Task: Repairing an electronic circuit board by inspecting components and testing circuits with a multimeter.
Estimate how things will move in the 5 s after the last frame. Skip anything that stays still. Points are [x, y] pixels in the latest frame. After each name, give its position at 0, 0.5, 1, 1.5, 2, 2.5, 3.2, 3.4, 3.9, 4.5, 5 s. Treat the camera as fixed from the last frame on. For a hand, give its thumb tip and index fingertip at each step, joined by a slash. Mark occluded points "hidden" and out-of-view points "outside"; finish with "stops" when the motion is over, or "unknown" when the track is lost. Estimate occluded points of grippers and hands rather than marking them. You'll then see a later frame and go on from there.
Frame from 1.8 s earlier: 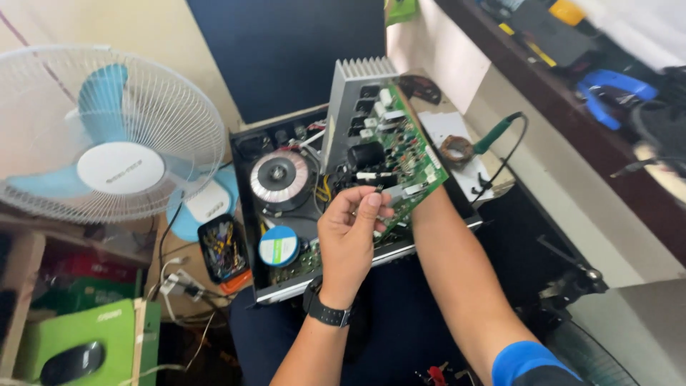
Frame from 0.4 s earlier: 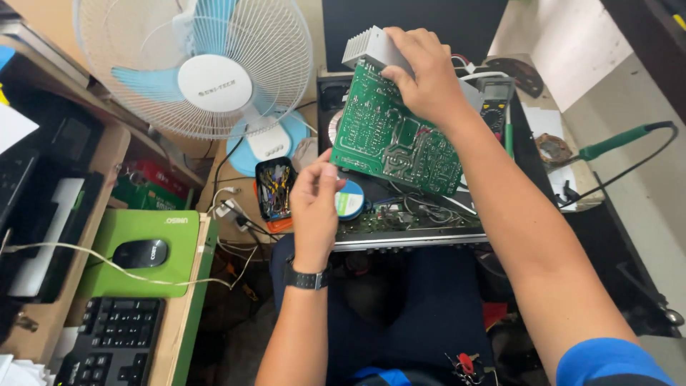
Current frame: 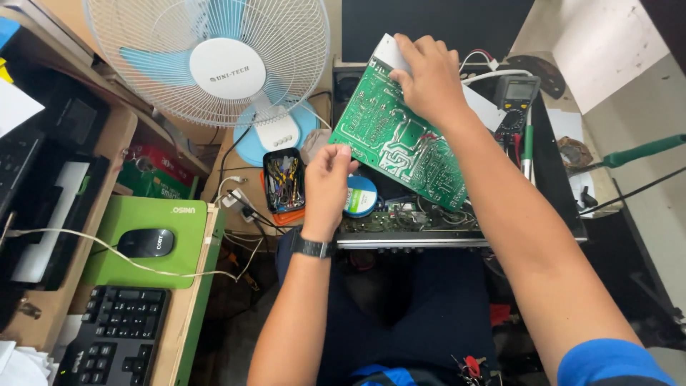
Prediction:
red and black multimeter probes: hidden hidden hidden hidden hidden hidden hidden hidden hidden [635, 381] [581, 380]
left hand: [345, 149]/[351, 156] [330, 132]/[338, 137] [342, 113]/[347, 117] [340, 120]/[346, 122] [349, 131]/[347, 133] [477, 195]/[480, 193] [521, 265]/[521, 265] [523, 293]/[520, 290] [545, 249]/[545, 250] [567, 329]/[574, 327] outside
right hand: [393, 72]/[396, 38] [389, 67]/[397, 36] [396, 61]/[409, 33] [393, 70]/[401, 43] [484, 116]/[477, 104] [570, 193]/[563, 182] [517, 261]/[518, 259] [532, 262]/[523, 262] [514, 333]/[498, 306] [673, 315]/[636, 300] [623, 302]/[569, 303]

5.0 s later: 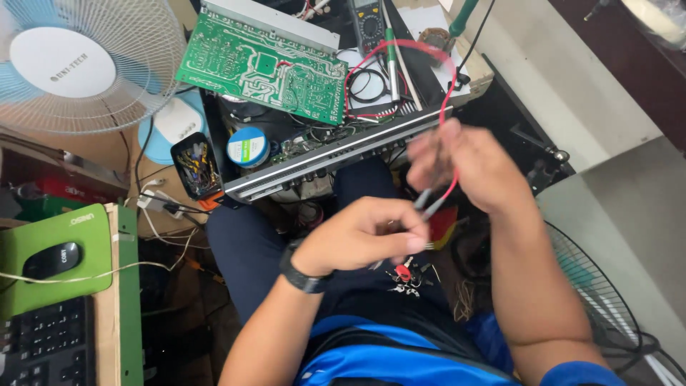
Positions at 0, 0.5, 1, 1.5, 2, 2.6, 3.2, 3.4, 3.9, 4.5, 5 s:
red and black multimeter probes: [427, 206] [407, 237] [430, 118] [358, 123] [337, 113] [340, 117] stops
left hand: [423, 243]/[419, 247] [370, 251]/[374, 256] [329, 145]/[335, 149] [345, 98]/[354, 102] [341, 96]/[345, 100] [346, 100]/[352, 104] [350, 101]/[354, 106] stops
right hand: [442, 127]/[418, 152] [408, 256]/[381, 215] [443, 141]/[436, 123] [373, 137]/[368, 131] outside/[371, 2] [375, 26]/[383, 30] [380, 27]/[382, 28] [383, 27]/[382, 29] [385, 27]/[380, 30] [374, 27]/[380, 27] [348, 17]/outside

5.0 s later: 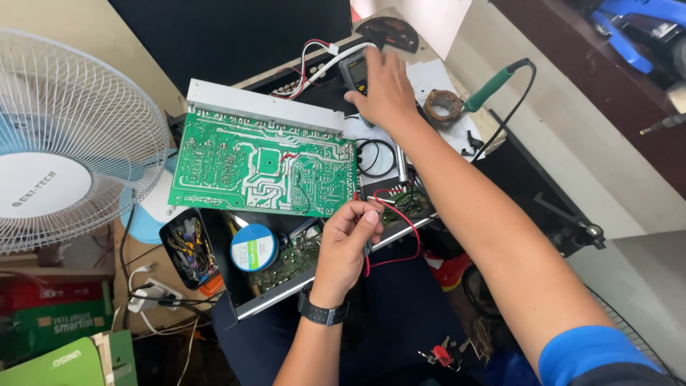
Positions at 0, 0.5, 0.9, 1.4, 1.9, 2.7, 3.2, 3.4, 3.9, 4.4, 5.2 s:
red and black multimeter probes: [363, 231] [362, 232] [363, 232] [364, 231] [366, 231] [365, 235] [365, 238] [364, 239] [364, 239] [365, 237] [389, 209]
left hand: [374, 214]/[378, 216] [373, 214]/[378, 216] [374, 214]/[378, 216] [374, 212]/[379, 215] [374, 213]/[379, 217] [372, 210]/[376, 212] [371, 214]/[375, 216] [372, 215]/[375, 219] [371, 216]/[375, 219] [371, 214]/[375, 217] [385, 194]/[390, 197]
right hand: [348, 94]/[369, 58] [340, 94]/[361, 50] [367, 85]/[371, 88] [361, 96]/[373, 98] [362, 98]/[370, 92] [361, 98]/[370, 96] [359, 95]/[368, 96] [360, 95]/[367, 98] [360, 96]/[368, 106] [360, 96]/[368, 104] [400, 224]/[407, 199]

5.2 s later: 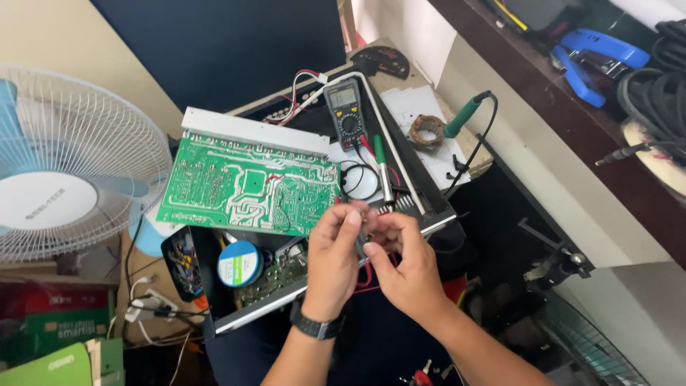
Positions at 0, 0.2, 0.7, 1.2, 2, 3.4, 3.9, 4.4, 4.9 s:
red and black multimeter probes: [359, 231] [371, 227] [407, 227] [399, 231] [402, 229] [407, 218] [406, 212] [406, 209] [405, 199]
tiny electronic component: hidden hidden hidden hidden hidden [367, 211] [359, 208] [355, 205] [348, 209]
left hand: [356, 216]/[361, 219] [368, 211]/[374, 210] [361, 212]/[368, 214] [365, 213]/[368, 214] [357, 213]/[357, 208] [362, 214]/[367, 212] [354, 212]/[359, 207] [351, 210]/[357, 206] [341, 212]/[344, 210]
right hand: [370, 245]/[378, 221] [373, 250]/[381, 227] [434, 221]/[417, 218] [416, 217]/[407, 212] [389, 226]/[383, 211] [391, 211]/[392, 197] [388, 206]/[388, 190] [391, 201]/[392, 187] [393, 189]/[393, 179]

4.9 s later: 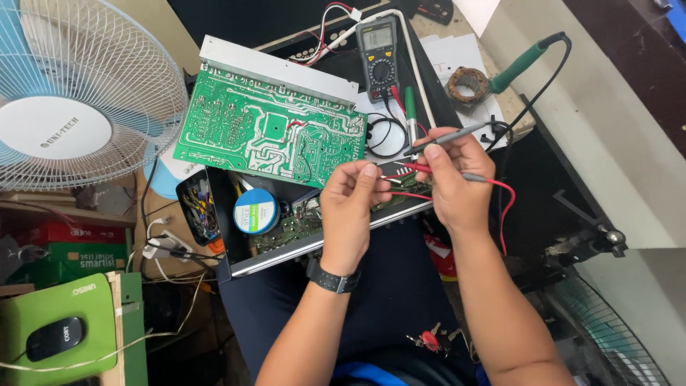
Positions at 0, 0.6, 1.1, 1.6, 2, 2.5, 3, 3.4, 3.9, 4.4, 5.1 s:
red and black multimeter probes: [442, 158] [431, 158] [417, 171] [415, 172] stops
right hand: [430, 145]/[431, 134] [415, 147]/[416, 137] [396, 161]/[397, 151] [395, 161]/[393, 151] stops

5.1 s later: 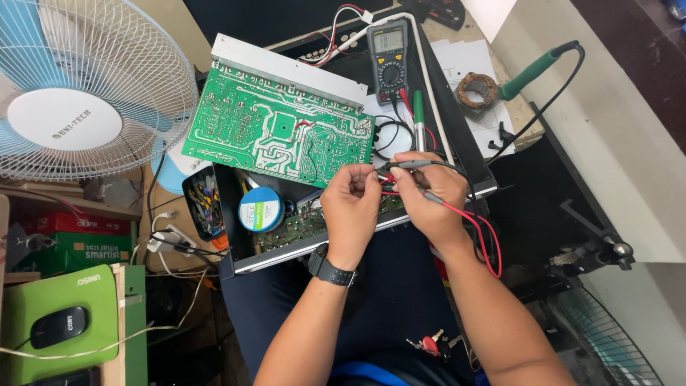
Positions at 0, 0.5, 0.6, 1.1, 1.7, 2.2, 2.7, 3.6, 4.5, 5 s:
right hand: [398, 167]/[398, 157] [406, 164]/[409, 153] [410, 162]/[413, 150] [407, 164]/[410, 153] [400, 168]/[400, 159] stops

